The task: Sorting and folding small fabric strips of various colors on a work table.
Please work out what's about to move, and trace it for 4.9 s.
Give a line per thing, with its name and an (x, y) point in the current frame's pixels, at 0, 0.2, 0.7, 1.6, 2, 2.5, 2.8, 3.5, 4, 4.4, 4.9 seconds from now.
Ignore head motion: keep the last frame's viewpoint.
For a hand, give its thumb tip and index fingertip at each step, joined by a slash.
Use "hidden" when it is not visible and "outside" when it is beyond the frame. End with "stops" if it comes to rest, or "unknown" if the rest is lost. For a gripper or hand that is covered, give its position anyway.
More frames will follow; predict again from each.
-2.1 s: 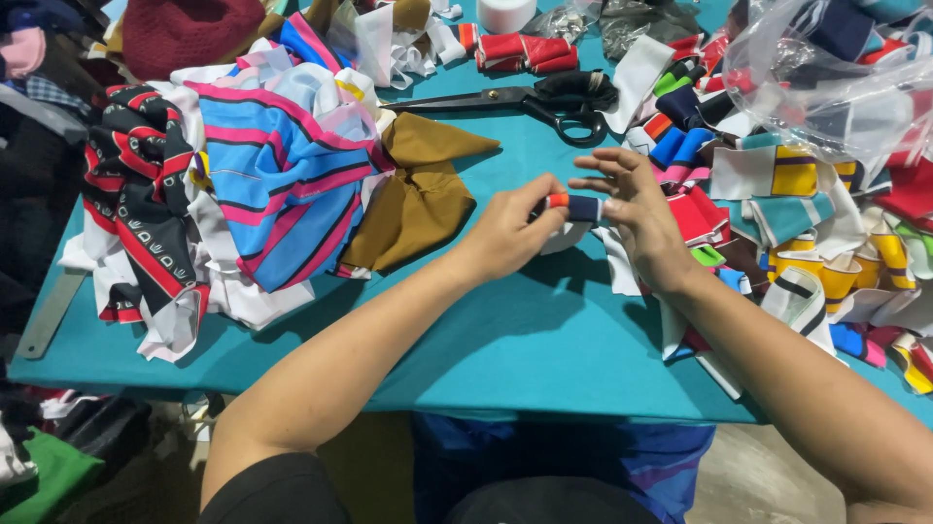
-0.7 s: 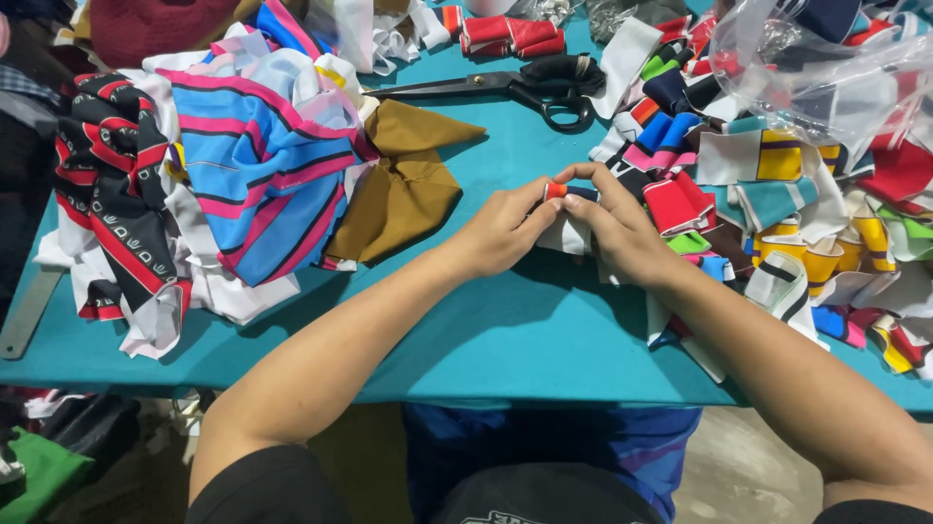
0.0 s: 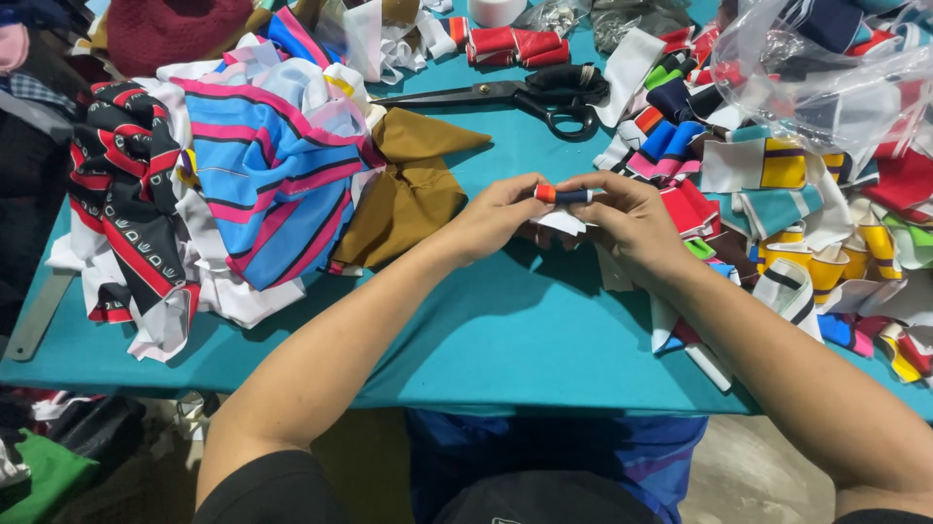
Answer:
navy, orange and white fabric strip: (561, 198) (561, 204) (567, 204) (656, 169) (723, 198) hidden hidden hidden hidden hidden hidden
left hand: (553, 204)/(561, 214) (546, 204)/(554, 211) (562, 204)/(566, 205) (659, 176)/(652, 184) (697, 208)/(697, 200) (671, 224)/(666, 218) (663, 204)/(662, 196) (667, 280)/(649, 270) (669, 213)/(671, 193) (689, 235)/(689, 207) (636, 211)/(679, 202)
right hand: (570, 205)/(558, 185) (575, 213)/(558, 190) (582, 206)/(568, 199) (664, 187)/(663, 158) (736, 216)/(743, 190) outside (778, 189)/(794, 142) (616, 266)/(624, 188) (721, 290)/(717, 262) (686, 321)/(693, 295) (695, 238)/(707, 205)

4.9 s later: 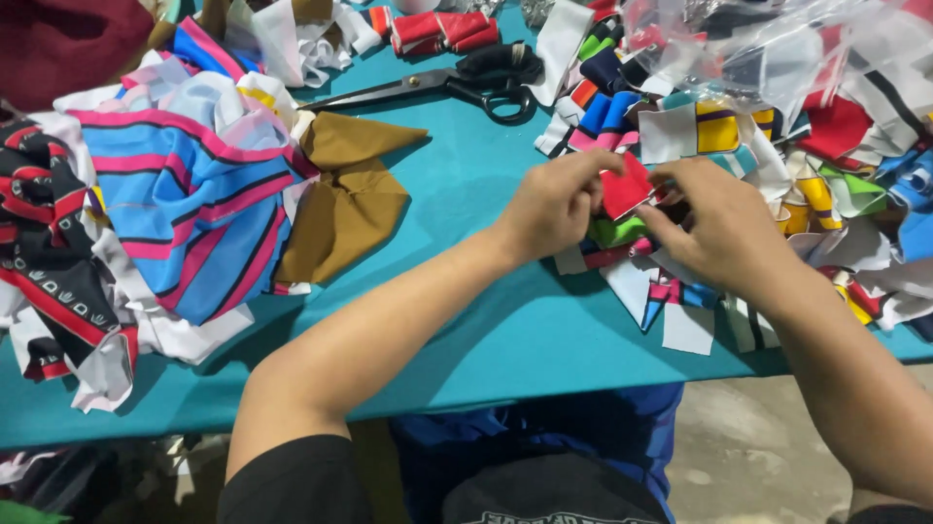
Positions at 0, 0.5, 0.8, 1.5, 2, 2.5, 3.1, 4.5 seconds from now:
red fabric strip with white ends: (625, 186) (594, 178) (527, 182) (501, 198) (497, 187) (496, 194) (493, 229) (483, 218)
left hand: (578, 195)/(617, 182) (524, 201)/(528, 199) (506, 179)/(508, 181) (485, 175)/(489, 159) (480, 179)/(482, 175) (466, 175)/(466, 174) (506, 218)/(514, 210) (428, 175)/(433, 183)
right hand: (640, 215)/(649, 180) (604, 190)/(626, 182) (548, 183)/(535, 159) (512, 206)/(520, 156) (525, 179)/(534, 144) (532, 175)/(536, 164) (511, 238)/(505, 221) (518, 224)/(507, 219)

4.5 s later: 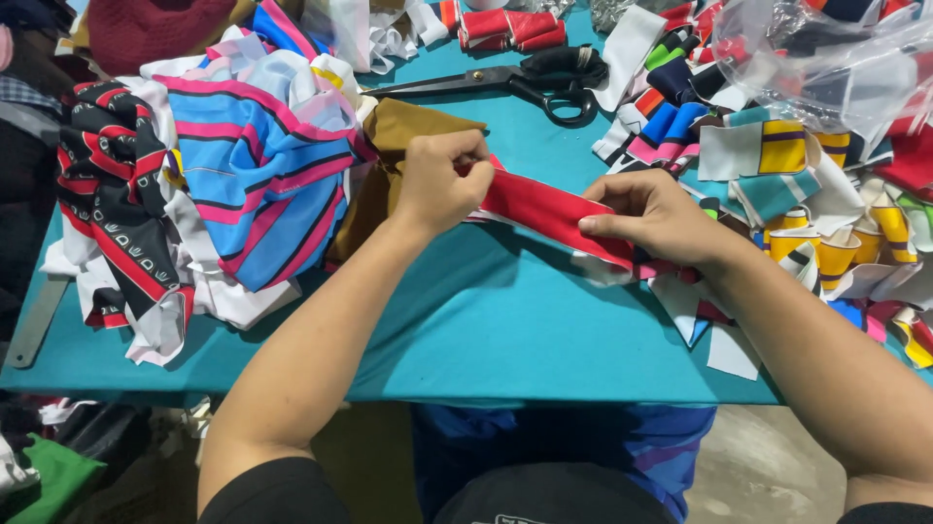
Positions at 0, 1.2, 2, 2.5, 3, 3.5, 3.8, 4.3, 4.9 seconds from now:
red fabric strip with white ends: (551, 213) (531, 191) (541, 195) (543, 194) (539, 194) (545, 186) (554, 179) (552, 189) (558, 186)
left hand: (487, 167)/(492, 176) (592, 243)/(568, 229) (552, 188)/(557, 188) (556, 199)/(558, 196) (540, 170)/(541, 170) (561, 184)/(566, 181) (559, 185)/(562, 183) (557, 179)/(555, 180) (563, 182)/(568, 191)
right hand: (577, 223)/(565, 217) (570, 201)/(565, 200) (577, 202)/(575, 165) (621, 217)/(634, 180) (566, 219)/(608, 259) (571, 190)/(568, 171) (571, 193)/(573, 193) (595, 181)/(599, 170) (570, 191)/(574, 185)

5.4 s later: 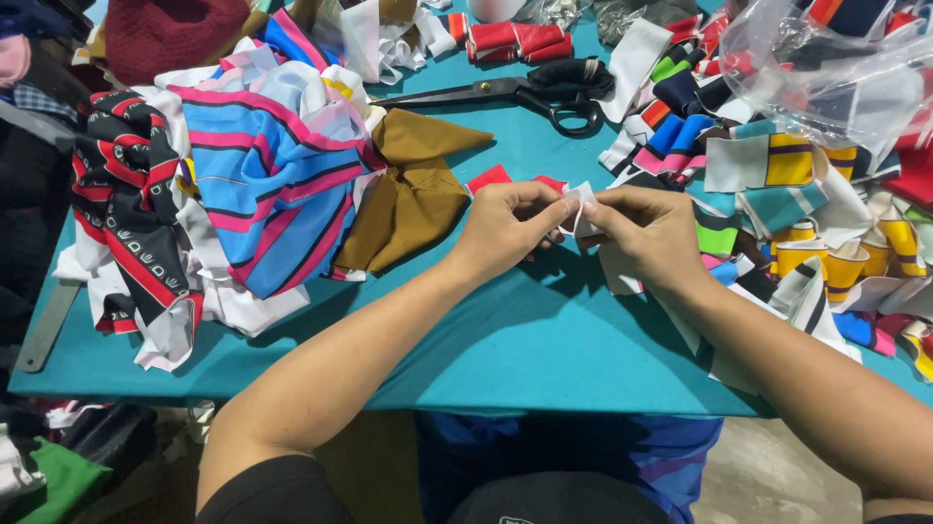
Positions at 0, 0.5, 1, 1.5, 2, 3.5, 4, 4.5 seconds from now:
red fabric strip with white ends: (554, 192) (551, 192) (544, 196) (550, 210) (548, 208) (520, 227) (499, 238) (519, 220)
left hand: (569, 202)/(574, 213) (569, 203)/(573, 213) (576, 202)/(569, 173) (570, 195)/(574, 196) (570, 199)/(573, 196) (421, 269)/(420, 269) (446, 258)/(451, 251) (442, 256)/(445, 245)
right hand: (580, 204)/(578, 203) (571, 210)/(570, 200) (581, 209)/(575, 201) (581, 209)/(575, 194) (578, 209)/(573, 202) (661, 160)/(665, 156) (619, 200)/(606, 177) (643, 148)/(633, 139)

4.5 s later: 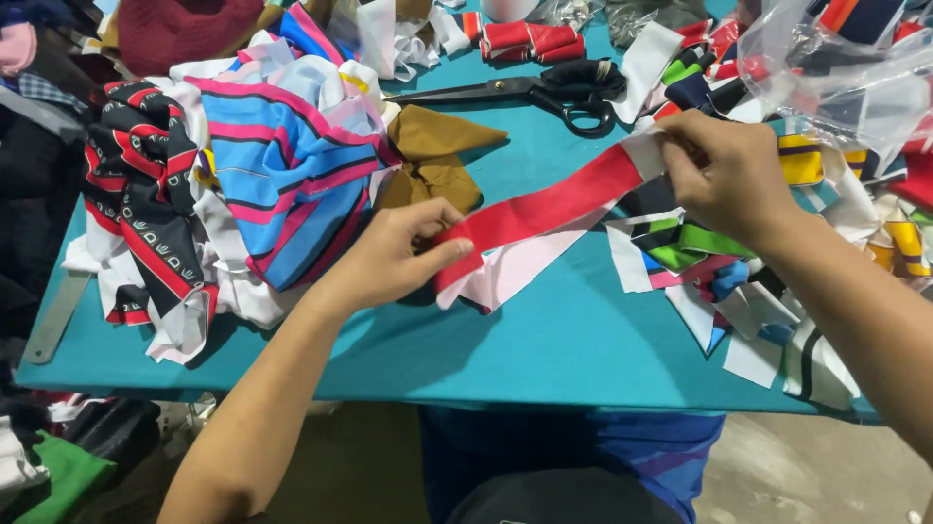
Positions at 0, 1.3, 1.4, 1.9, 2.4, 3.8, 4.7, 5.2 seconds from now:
red fabric strip with white ends: (542, 215) (652, 224) (659, 234) (667, 262) (669, 256) (535, 262) (525, 260) (556, 258)
left hand: (469, 249)/(470, 239) (447, 214)/(435, 207) (456, 223)/(439, 205) (468, 271)/(469, 234) (458, 263)/(458, 232) (478, 244)/(486, 232) (458, 244)/(457, 235) (489, 282)/(499, 249)
right hand: (664, 146)/(654, 137) (887, 224)/(893, 212) (876, 224)/(881, 212) (863, 228)/(868, 210) (868, 221)/(871, 207) (583, 227)/(578, 200) (509, 249)/(489, 231) (644, 242)/(650, 271)

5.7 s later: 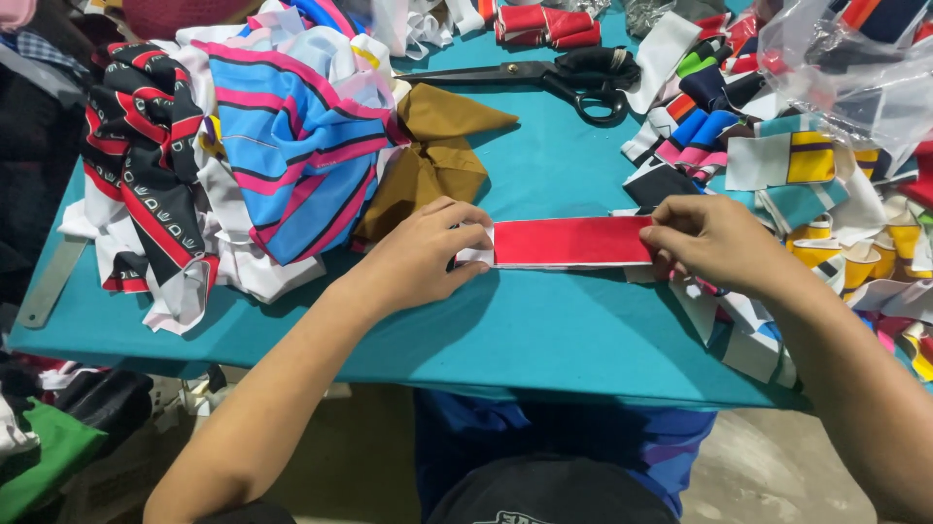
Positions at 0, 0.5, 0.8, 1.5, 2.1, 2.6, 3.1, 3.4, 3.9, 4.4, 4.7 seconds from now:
red fabric strip with white ends: (564, 242) (582, 238) (600, 243) (602, 246) (602, 247) (654, 228) (625, 240) (640, 235) (640, 235) (640, 235) (620, 242)
left hand: (483, 270)/(489, 250) (503, 284)/(507, 262) (544, 291)/(541, 262) (571, 387)/(574, 344) (565, 455)/(629, 368) (652, 308)/(687, 228) (625, 244)/(615, 256) (617, 244)/(615, 272) (671, 296)/(658, 267) (623, 302)/(648, 264) (621, 240)/(617, 227)
right hand: (640, 233)/(641, 245) (668, 218)/(664, 216) (677, 213)/(675, 222) (682, 216)/(672, 215) (682, 214)/(675, 219) (680, 212)/(673, 217) (677, 214)/(671, 218) (679, 198)/(687, 193) (619, 232)/(642, 144) (646, 258)/(662, 242) (676, 280)/(666, 250)

